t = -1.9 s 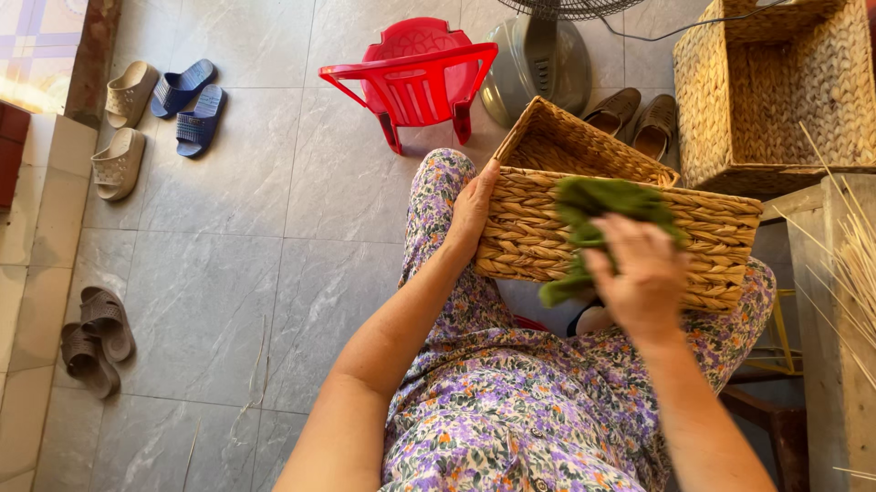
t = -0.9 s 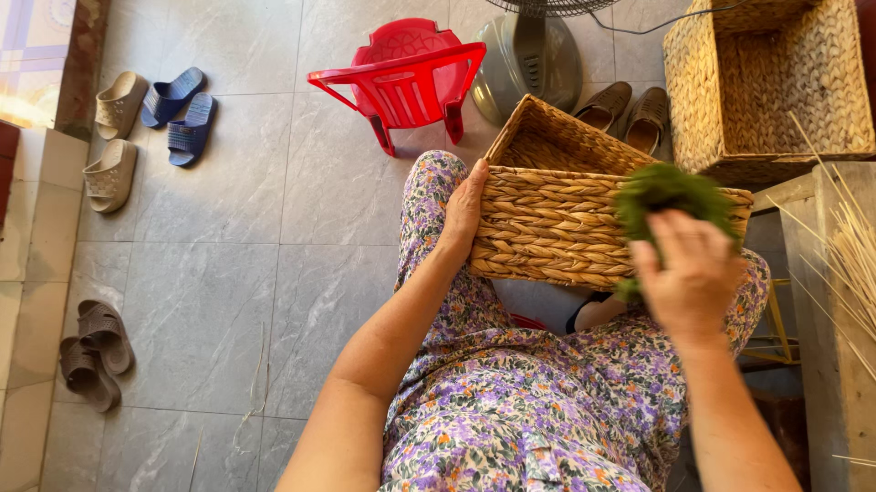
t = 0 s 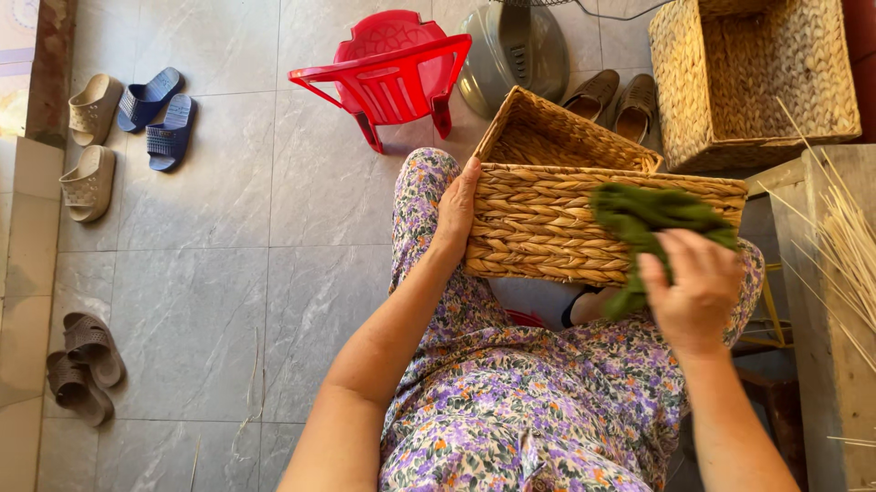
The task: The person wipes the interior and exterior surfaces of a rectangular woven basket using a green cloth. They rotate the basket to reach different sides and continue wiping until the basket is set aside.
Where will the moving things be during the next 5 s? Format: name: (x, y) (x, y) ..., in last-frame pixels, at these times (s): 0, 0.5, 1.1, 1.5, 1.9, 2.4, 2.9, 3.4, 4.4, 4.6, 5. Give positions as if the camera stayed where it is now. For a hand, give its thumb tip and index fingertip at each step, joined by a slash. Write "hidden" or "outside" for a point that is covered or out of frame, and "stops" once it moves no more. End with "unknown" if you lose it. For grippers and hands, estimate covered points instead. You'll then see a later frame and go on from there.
rectangular woven basket: (604, 228) (590, 230) (586, 236) (587, 226) (585, 233) (582, 226) (586, 224) (593, 230) (599, 221) (600, 224) (585, 214)
green cloth: (657, 232) (527, 199) (699, 204) (539, 195) (700, 215) (566, 196) (587, 179) (704, 209) (721, 227) (639, 202) (555, 188)
right hand: (647, 251)/(667, 235) (479, 253)/(486, 227) (606, 234)/(627, 221) (516, 245)/(523, 222) (649, 226)/(671, 216) (564, 229)/(575, 210) (518, 224)/(532, 201) (683, 224)/(701, 208) (687, 250)/(704, 234) (555, 239)/(572, 221) (559, 212)/(570, 199)

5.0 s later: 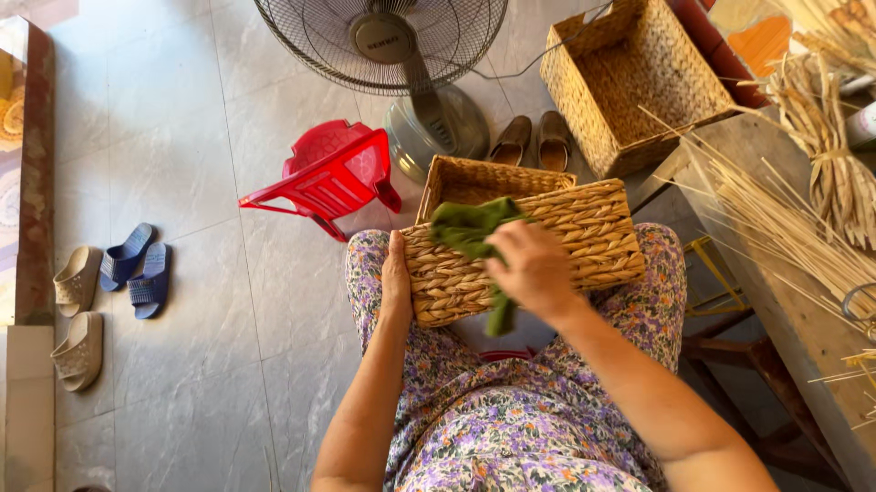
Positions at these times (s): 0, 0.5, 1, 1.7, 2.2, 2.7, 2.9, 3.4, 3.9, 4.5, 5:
rectangular woven basket: (520, 251) (526, 252) (521, 253) (534, 255) (530, 252) (530, 258) (529, 255) stops
green cloth: (479, 239) (485, 254) (570, 241) (479, 258) (498, 227) (561, 228) (603, 240) (562, 233) (486, 276) (470, 263) (612, 253)
left hand: (395, 237)/(424, 238) (399, 235)/(425, 240) (399, 237)/(423, 238) (402, 234)/(426, 232) (399, 236)/(422, 230) (399, 237)/(418, 230) (402, 239)/(425, 237) (404, 235)/(432, 236) (407, 236)/(433, 236) (408, 235)/(430, 238) (413, 228)/(434, 228)
right hand: (490, 258)/(495, 245) (454, 298)/(464, 281) (565, 256)/(582, 242) (477, 278)/(487, 260) (462, 275)/(463, 255) (561, 231)/(568, 220) (607, 236)/(619, 225) (533, 253)/(538, 221) (480, 291)/(468, 278) (452, 274)/(442, 259) (635, 246)/(623, 220)

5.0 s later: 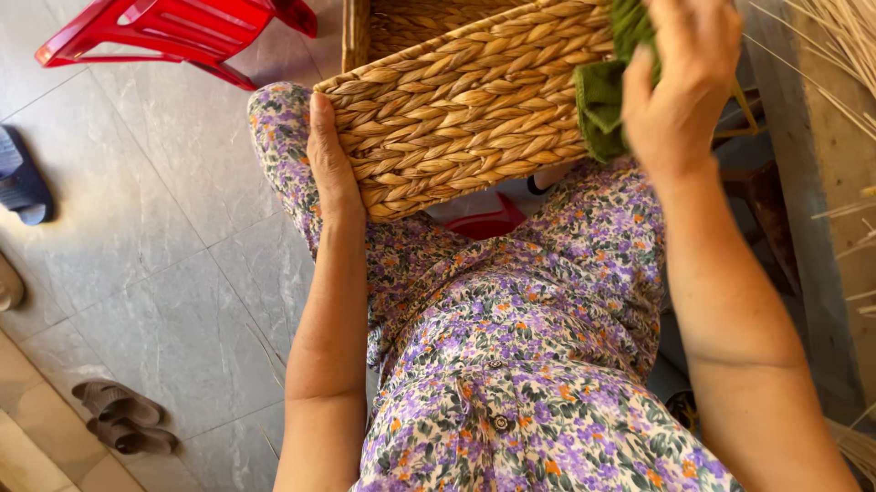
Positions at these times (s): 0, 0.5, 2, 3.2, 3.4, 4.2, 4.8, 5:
rectangular woven basket: (501, 96) (502, 95) (477, 88) (491, 178) (502, 175) (509, 163) (509, 175) (505, 183)
green cloth: (619, 82) (399, 169) (515, 162) (665, 47) (709, 70) (620, 116) (517, 162) (588, 156)
left hand: (313, 99)/(349, 86) (304, 103)/(347, 89) outside (282, 78)/(338, 117) (294, 63)/(342, 99) (324, 64)/(347, 103) (339, 65)/(368, 105) (330, 66)/(366, 106)
right hand: (654, 63)/(642, 20) (412, 197)/(386, 186) (507, 214)/(479, 194) (680, 72)/(676, 11) (732, 64)/outside (598, 183)/(577, 152) (519, 222)/(483, 186) (583, 206)/(567, 172)

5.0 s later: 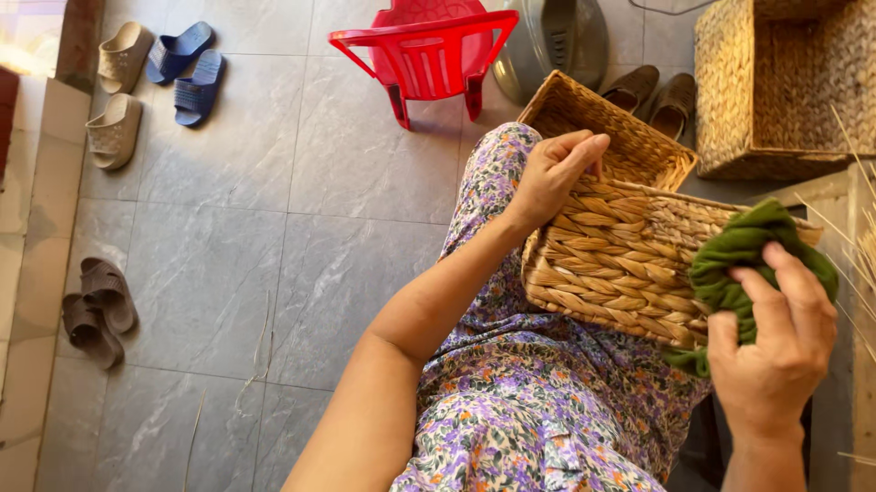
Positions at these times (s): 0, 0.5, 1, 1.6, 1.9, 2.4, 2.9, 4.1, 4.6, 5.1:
rectangular woven basket: (660, 268) (673, 264) (654, 259) (640, 246) (650, 249) (646, 243) (649, 268) (646, 259) (629, 259) (640, 259)
green cloth: (753, 271) (552, 256) (654, 262) (716, 278) (660, 252) (707, 273) (567, 248) (725, 279) (583, 246) (761, 280)
left hand: (601, 139)/(592, 173) (589, 137)/(585, 171) (595, 125)/(597, 157) (593, 122)/(600, 152) (590, 120)/(596, 150) (593, 119)/(600, 149) (574, 134)/(580, 161) (577, 128)/(577, 164) (561, 130)/(563, 164) (569, 128)/(570, 163)
right hand: (727, 303)/(732, 273) (539, 317)/(531, 277) (608, 322)/(601, 290) (703, 309)/(710, 284) (592, 290)/(597, 264) (707, 276)/(710, 246) (521, 299)/(520, 259) (682, 317)/(708, 285) (512, 300)/(508, 262) (693, 297)/(729, 281)

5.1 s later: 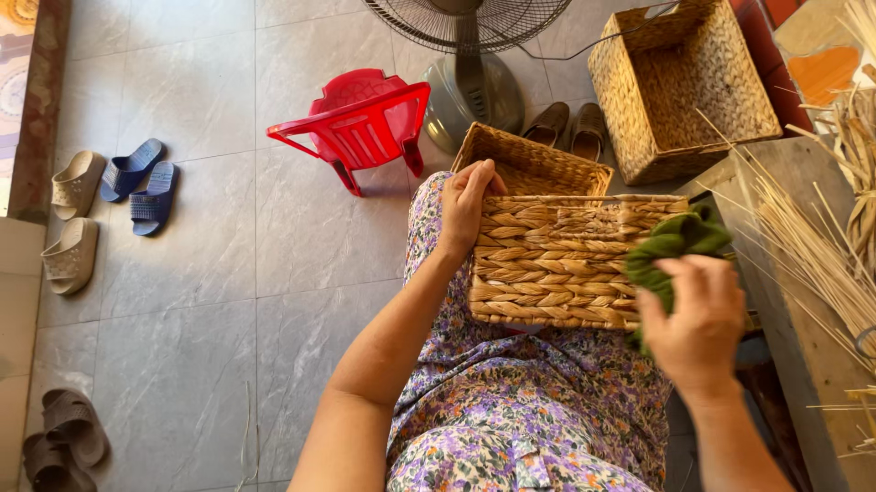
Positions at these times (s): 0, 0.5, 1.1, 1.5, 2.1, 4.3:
green cloth: (676, 260) (539, 268) (512, 274) (612, 254) (545, 263) (678, 299)
right hand: (629, 286)/(651, 265) (496, 325)/(491, 290) (469, 328)/(464, 295) (593, 306)/(595, 270) (477, 314)/(475, 278) (647, 326)/(668, 312)

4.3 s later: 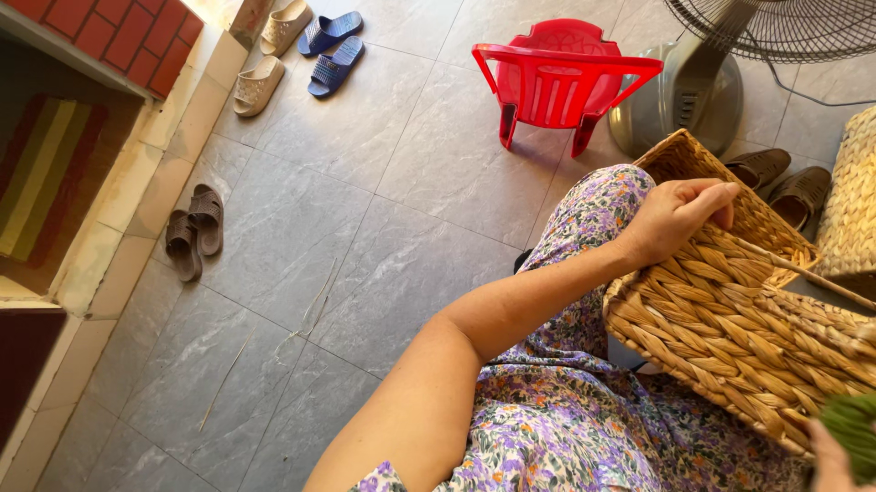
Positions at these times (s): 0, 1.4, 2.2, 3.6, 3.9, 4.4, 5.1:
rectangular woven basket: (746, 335) (757, 335) (680, 321) (719, 280) stops
green cloth: (851, 430) (773, 339) (780, 400) (677, 230) (802, 297) (680, 230) (793, 283)
left hand: (732, 188)/(726, 221) (722, 193)/(706, 223) outside/(869, 322) (650, 170)/(646, 187) (655, 172)/(648, 190) (649, 159)/(644, 179) (648, 159)/(643, 179)
right hand: (789, 434)/(826, 435) (680, 358)/(719, 328) (805, 380)/(794, 361) (598, 230)/(627, 198) (819, 308)/(830, 283) (594, 241)/(628, 200) (688, 280)/(712, 251)

